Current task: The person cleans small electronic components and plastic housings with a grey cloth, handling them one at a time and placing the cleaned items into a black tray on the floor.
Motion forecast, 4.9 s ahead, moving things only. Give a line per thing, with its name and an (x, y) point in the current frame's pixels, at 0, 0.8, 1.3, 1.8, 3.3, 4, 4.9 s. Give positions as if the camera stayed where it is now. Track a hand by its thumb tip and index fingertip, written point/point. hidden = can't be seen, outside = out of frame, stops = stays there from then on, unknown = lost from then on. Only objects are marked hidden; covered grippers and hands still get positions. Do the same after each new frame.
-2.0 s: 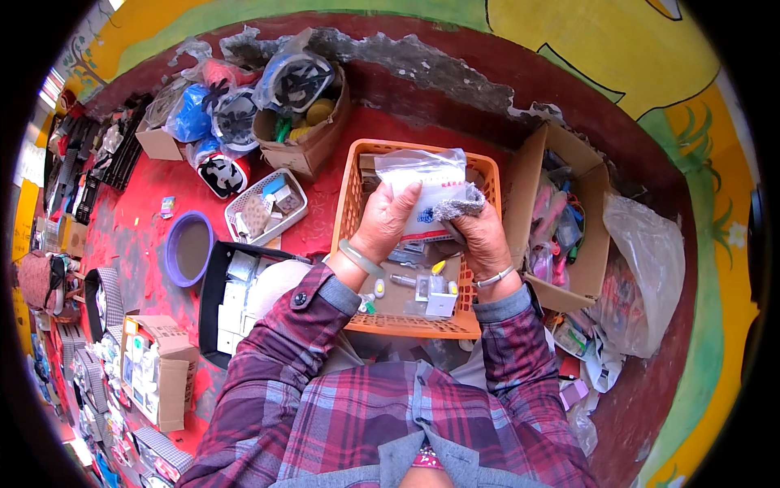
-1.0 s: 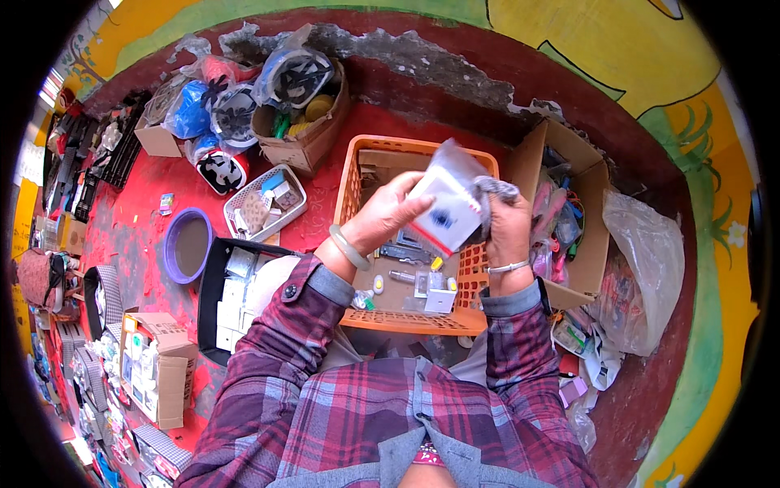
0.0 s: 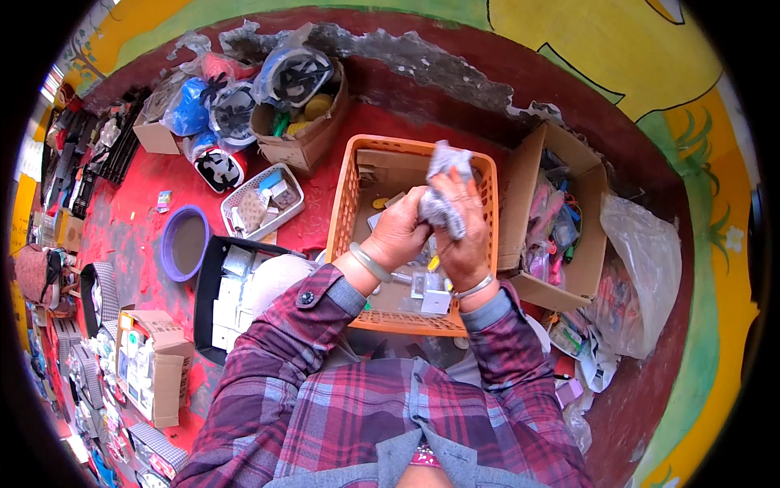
white square housing in clear plastic bag: (429, 207) (432, 221) (427, 220) (440, 230) (444, 184) (419, 186) (419, 191)
grey cloth: (446, 192) (443, 206) (437, 206) (456, 210) (466, 223) (518, 185) (443, 192)
left hand: (431, 218)/(433, 192) (439, 235)/(438, 214) (438, 235)/(436, 218) (436, 249)/(432, 227) (436, 225)/(441, 180) (379, 160)/(422, 153) (391, 171)/(431, 166)
right hand: (431, 214)/(436, 178) (440, 208)/(442, 189) (429, 217)/(431, 187) (462, 193)/(459, 185) (469, 195)/(463, 186) (575, 190)/(545, 150) (434, 213)/(432, 168)

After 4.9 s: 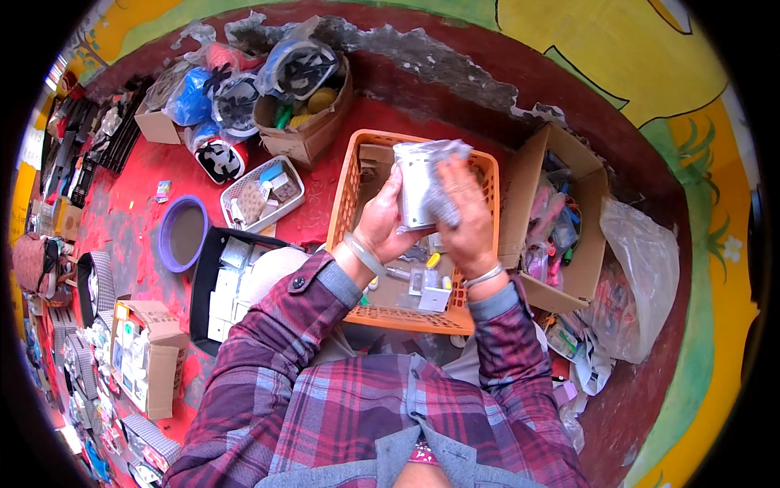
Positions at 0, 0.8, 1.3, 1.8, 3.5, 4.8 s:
white square housing in clear plastic bag: (422, 187) (416, 172) (408, 166) (409, 180) (437, 199) (444, 203)
grey cloth: (446, 189) (436, 197) (427, 203) (434, 176) (518, 226) (484, 198)
left hand: (395, 166)/(435, 163) (381, 153)/(419, 144) (379, 159)/(406, 153) (390, 164)/(426, 158) (419, 198)/(434, 163) (447, 207)/(453, 191)
right hand: (437, 210)/(436, 164) (435, 209)/(435, 166) (397, 238)/(379, 199) (430, 217)/(415, 176) (552, 214)/(534, 201) (489, 196)/(492, 183)

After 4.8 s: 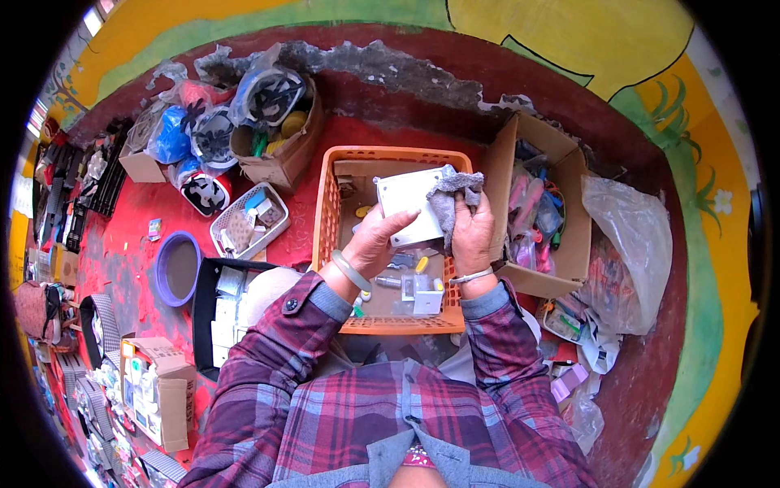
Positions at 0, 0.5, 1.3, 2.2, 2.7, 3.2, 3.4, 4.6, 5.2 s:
white square housing in clear plastic bag: (412, 206) (414, 206) (402, 212) (417, 215) (409, 214) (414, 239) (414, 242) (426, 253) (420, 231)
grey cloth: (453, 195) (464, 196) (488, 208) (458, 212) (523, 203) (436, 223) (435, 218) (444, 215) (482, 212)
left hand: (413, 210)/(421, 194) (417, 215)/(421, 195) (400, 222)/(403, 197) (411, 225)/(416, 205) (396, 224)/(398, 203) (411, 246)/(414, 220) (411, 250)/(416, 228) (418, 257)/(423, 236) (404, 235)/(412, 217)
right hand: (458, 193)/(459, 180) (472, 188)/(464, 175) (451, 215)/(459, 180) (473, 190)/(466, 182) (558, 186)/(535, 169) (432, 224)/(424, 209) (431, 219)/(424, 208) (439, 207)/(430, 218) (500, 189)/(476, 189)

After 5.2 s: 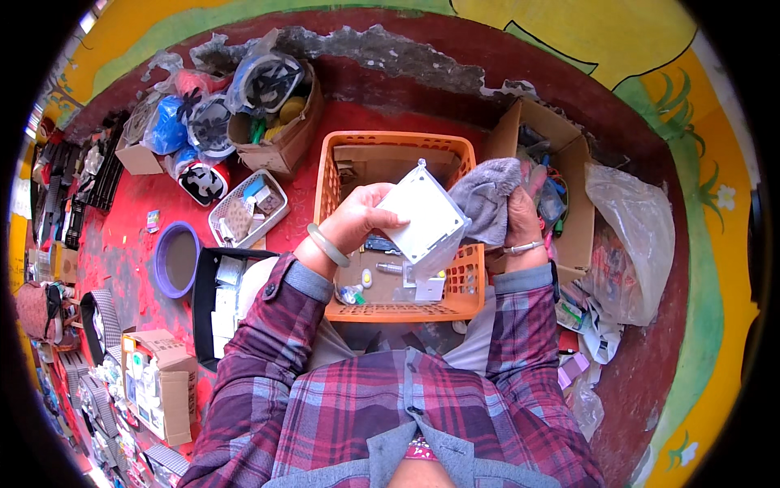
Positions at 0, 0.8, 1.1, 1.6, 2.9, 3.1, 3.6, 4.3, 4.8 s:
white square housing in clear plastic bag: (423, 216) (425, 215) (424, 218) (417, 243) (417, 238) (414, 234) (422, 238) (415, 234) (414, 236)
grey cloth: (486, 196) (456, 192) (496, 186) (421, 205) (439, 206) (437, 204) (460, 202) (432, 203) (468, 198)
left hand: (407, 220)/(414, 201) (432, 225)/(430, 195) (421, 228)/(427, 202) (417, 249)/(422, 225) (414, 246)/(423, 219) (412, 243)/(418, 219) (412, 250)/(421, 224) (418, 245)/(421, 227) (415, 244)/(419, 226)
right hand: (504, 173)/(480, 173) (462, 181)/(453, 179) (519, 166)/(506, 157) (425, 208)/(411, 204) (433, 218)/(434, 206) (438, 211)/(438, 198) (470, 189)/(457, 178) (439, 209)/(434, 194) (478, 185)/(473, 175)

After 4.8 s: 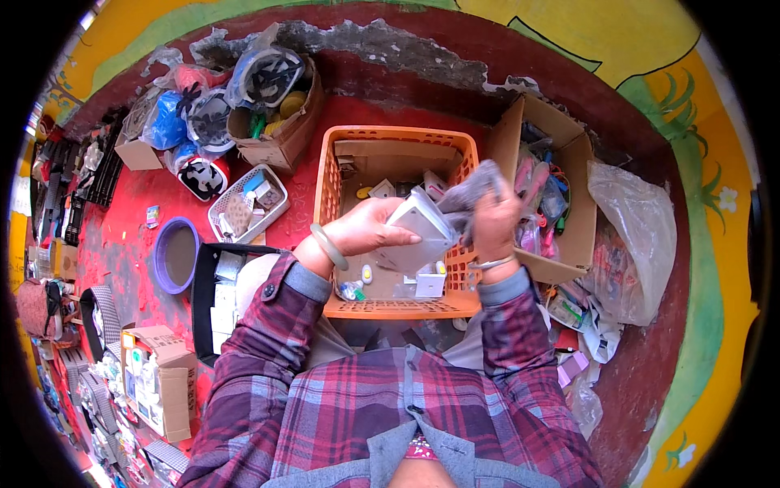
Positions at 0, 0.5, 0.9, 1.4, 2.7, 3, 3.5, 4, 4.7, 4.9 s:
white square housing in clear plastic bag: (417, 233) (410, 219) (415, 218) (409, 203) (411, 215) (422, 218) (415, 245) (414, 249) (413, 238) (407, 233)
grey cloth: (472, 195) (439, 218) (454, 202) (456, 212) (449, 209) (461, 198) (440, 209) (430, 206) (445, 224) (438, 209)
left hand: (417, 241)/(421, 222) (413, 225)/(420, 204) (417, 224)/(423, 204) (406, 205)/(411, 182) (417, 219)/(421, 199) (423, 223)/(428, 203) (419, 249)/(418, 235) (420, 256)/(420, 238) (419, 237)/(424, 222) (415, 233)/(417, 220)
right hand: (482, 182)/(478, 172) (437, 209)/(424, 199) (454, 192)/(447, 183) (464, 186)/(438, 174) (445, 193)/(436, 187) (468, 183)/(462, 175) (445, 207)/(426, 192) (426, 204)/(431, 200) (434, 217)/(428, 213) (430, 209)/(428, 205)

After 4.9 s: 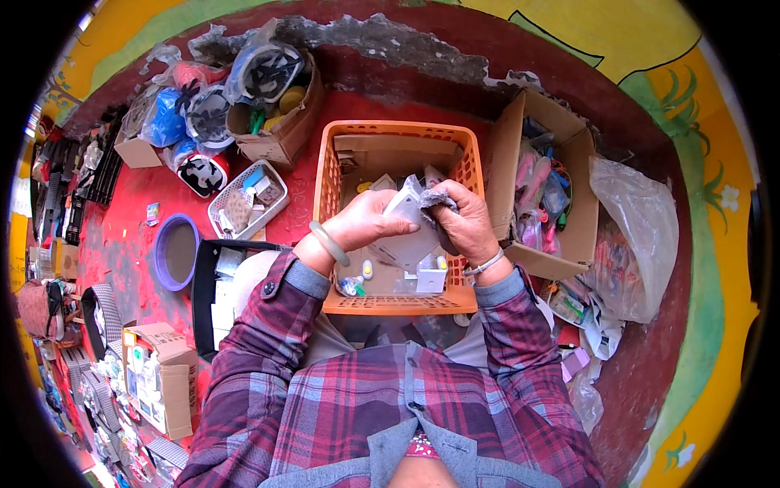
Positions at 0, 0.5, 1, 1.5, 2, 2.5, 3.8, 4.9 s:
white square housing in clear plastic bag: (406, 228) (407, 230) (415, 232) (365, 171) (414, 197) (407, 170) (388, 201) (386, 209)
grey cloth: (438, 204) (436, 198) (448, 206) (482, 201) (454, 188) (458, 157) (415, 174) (419, 171)
left hand: (415, 229)/(416, 215) (413, 233)/(417, 217) (418, 240)/(428, 217) (352, 163)/(366, 144) (415, 195)/(420, 175) (370, 155)/(425, 170) (429, 218)/(432, 188) (378, 162)/(415, 161)
right hand: (429, 204)/(428, 200) (431, 200)/(435, 193) (436, 203)/(446, 206) (526, 173)/(497, 163) (462, 172)/(443, 161) (423, 201)/(428, 178) (391, 230)/(383, 195) (390, 223)/(383, 175)

